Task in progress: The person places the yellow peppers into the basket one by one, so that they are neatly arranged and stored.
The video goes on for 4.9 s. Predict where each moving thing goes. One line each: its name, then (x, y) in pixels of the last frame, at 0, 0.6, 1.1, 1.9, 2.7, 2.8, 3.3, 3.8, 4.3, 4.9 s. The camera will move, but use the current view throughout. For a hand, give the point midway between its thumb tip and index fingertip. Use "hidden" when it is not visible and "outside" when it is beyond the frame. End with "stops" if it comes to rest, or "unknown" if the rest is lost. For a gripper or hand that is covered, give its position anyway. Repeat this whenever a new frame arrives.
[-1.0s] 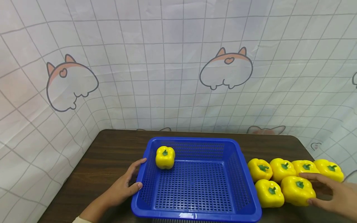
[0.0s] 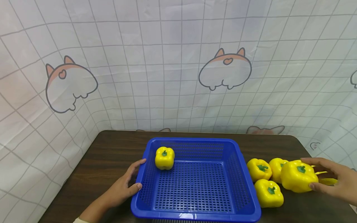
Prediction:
yellow bell pepper: (299, 177) (292, 169) (285, 166) (268, 161) (257, 157) (256, 157) (249, 156) (243, 155) (236, 154) (228, 154)
right hand: (298, 170) (293, 161) (285, 157) (269, 154) (257, 151) (256, 151) (249, 150) (243, 148) (237, 147) (229, 147)

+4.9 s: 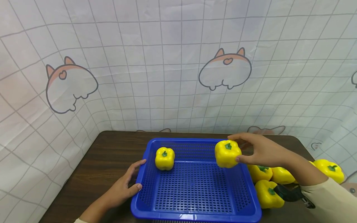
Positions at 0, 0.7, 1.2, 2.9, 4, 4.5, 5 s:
yellow bell pepper: (228, 154) (221, 153) (215, 152) (200, 154) (189, 162) (184, 166) (179, 170)
right hand: (229, 147) (222, 146) (217, 146) (202, 148) (191, 156) (186, 160) (181, 164)

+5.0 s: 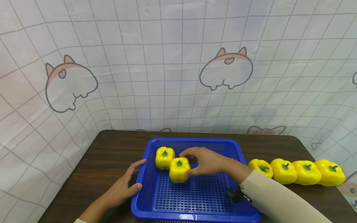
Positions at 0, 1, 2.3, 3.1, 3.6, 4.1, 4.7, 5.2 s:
yellow bell pepper: (180, 170) (172, 175) (166, 176) stops
right hand: (182, 164) (175, 169) (168, 170) (169, 169) (176, 167) (187, 163) (202, 155) (216, 153)

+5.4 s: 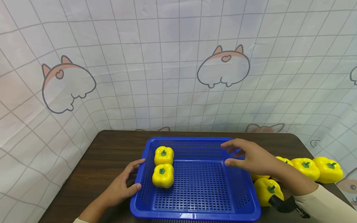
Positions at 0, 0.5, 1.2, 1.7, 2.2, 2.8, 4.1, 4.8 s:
yellow bell pepper: (268, 191) (268, 191) (268, 191) (268, 191) (266, 191) (267, 191) (272, 173) (257, 165)
right hand: (221, 152) (237, 154) (260, 166) (268, 175) (269, 182) (268, 186) (275, 169) (260, 162)

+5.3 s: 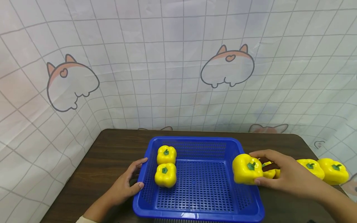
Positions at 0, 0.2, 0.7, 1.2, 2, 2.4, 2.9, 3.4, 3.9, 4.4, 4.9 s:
yellow bell pepper: (248, 169) (242, 172) (228, 176) (216, 182) (200, 187) (192, 190) (183, 192) (175, 194) (169, 195) (167, 195) (166, 196)
right hand: (249, 166) (243, 168) (228, 173) (217, 179) (201, 183) (193, 185) (184, 187) (177, 188) (171, 190) (169, 191) (167, 191)

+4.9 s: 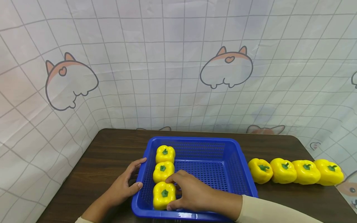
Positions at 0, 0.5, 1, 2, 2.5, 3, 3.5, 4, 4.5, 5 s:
right hand: (166, 192) (166, 192) (168, 192) (180, 190) (197, 184) (219, 171) (242, 162) (264, 159) (282, 156) (293, 152)

